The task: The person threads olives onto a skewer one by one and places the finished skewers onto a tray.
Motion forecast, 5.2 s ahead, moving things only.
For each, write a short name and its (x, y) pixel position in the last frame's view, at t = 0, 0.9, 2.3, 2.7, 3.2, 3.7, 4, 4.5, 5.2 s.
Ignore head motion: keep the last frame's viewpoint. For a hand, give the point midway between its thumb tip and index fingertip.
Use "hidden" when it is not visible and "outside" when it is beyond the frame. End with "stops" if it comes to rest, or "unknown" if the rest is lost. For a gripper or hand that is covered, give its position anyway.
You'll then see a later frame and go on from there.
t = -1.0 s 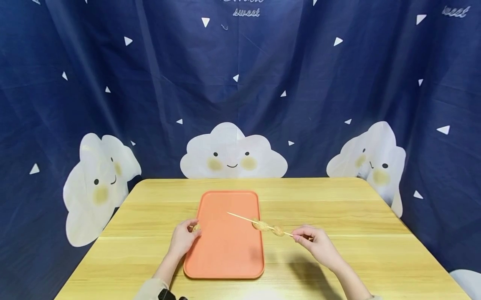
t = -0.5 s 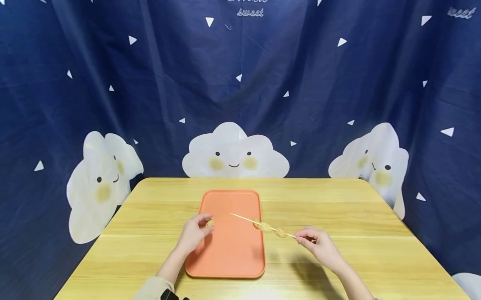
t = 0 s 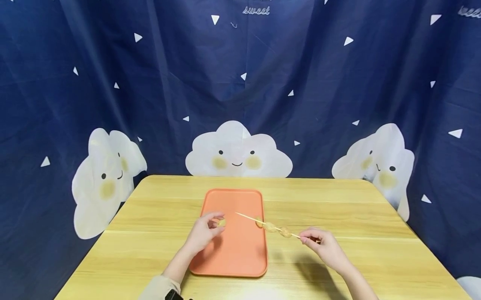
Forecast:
wooden skewer with olives: (277, 229) (278, 238) (279, 243) (278, 242) (274, 241) (272, 237) (271, 236) (269, 234) (266, 235)
yellow-green olive: (222, 223) (231, 227) (234, 228) (234, 228) (235, 229) (237, 226) (237, 226) (240, 226) (242, 229)
left hand: (223, 223) (231, 228) (236, 229) (235, 228) (237, 230) (237, 228) (237, 227) (240, 228) (242, 230)
right hand: (299, 241) (300, 248) (302, 253) (299, 253) (295, 252) (293, 248) (292, 246) (291, 244) (287, 244)

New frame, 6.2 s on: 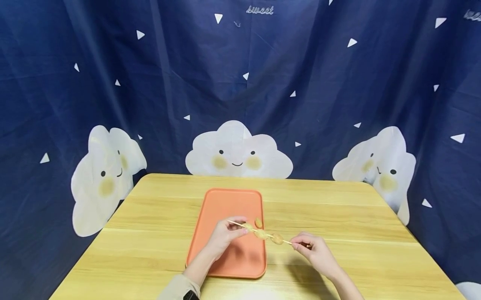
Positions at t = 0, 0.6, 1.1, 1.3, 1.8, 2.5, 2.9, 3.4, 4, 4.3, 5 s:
wooden skewer with olives: (269, 236) (281, 231) (289, 228) (291, 227) (293, 227) (293, 229) (292, 230) (293, 230) (294, 231) (295, 233) (294, 242)
yellow-green olive: (249, 228) (260, 221) (270, 218) (270, 217) (272, 217) (272, 218) (272, 218) (273, 218) (274, 220) (275, 222) (272, 232)
yellow-green olive: (259, 223) (259, 223) (259, 223) (259, 223) (259, 223) (259, 223) (260, 226) (255, 222) (247, 219) (249, 218) (245, 222)
left hand: (246, 228) (243, 221) (246, 215) (248, 214) (257, 215) (261, 225) (260, 229) (258, 225) (251, 220) (251, 218) (247, 224)
right hand: (290, 247) (301, 243) (310, 241) (312, 241) (314, 242) (313, 244) (313, 244) (314, 244) (316, 245) (317, 247) (317, 254)

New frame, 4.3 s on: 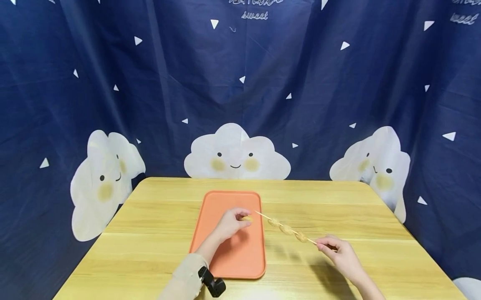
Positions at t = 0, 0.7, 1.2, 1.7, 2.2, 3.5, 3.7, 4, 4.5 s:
wooden skewer with olives: (293, 232) (293, 241) (291, 242) (291, 243) (291, 243) (288, 243) (288, 243) (286, 242) (282, 240)
yellow-green olive: (274, 223) (271, 232) (270, 234) (270, 235) (270, 235) (268, 236) (268, 236) (265, 234) (261, 233)
left hand: (250, 219) (246, 224) (246, 224) (245, 225) (245, 227) stops
right hand: (315, 246) (315, 254) (314, 255) (313, 255) (313, 255) (310, 255) (310, 254) (307, 253) (304, 251)

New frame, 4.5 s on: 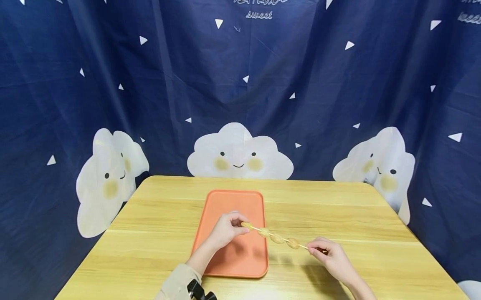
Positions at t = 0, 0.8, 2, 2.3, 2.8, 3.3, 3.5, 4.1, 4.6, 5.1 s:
wooden skewer with olives: (285, 240) (282, 239) (259, 241) (257, 235) (254, 227) (246, 224) (241, 225) (235, 229) stops
yellow-green olive: (264, 232) (261, 231) (243, 225) (243, 215) (240, 208) (238, 206) (237, 207) stops
yellow-green olive: (247, 225) (246, 225) (233, 216) (235, 205) (235, 199) (235, 198) (236, 198) (235, 202) stops
left hand: (249, 228) (248, 230) (229, 215) (216, 217) (197, 237) (196, 251) (197, 250) (196, 249) stops
right hand: (307, 251) (303, 250) (277, 266) (271, 260) (263, 250) (248, 243) (241, 245) (230, 246) stops

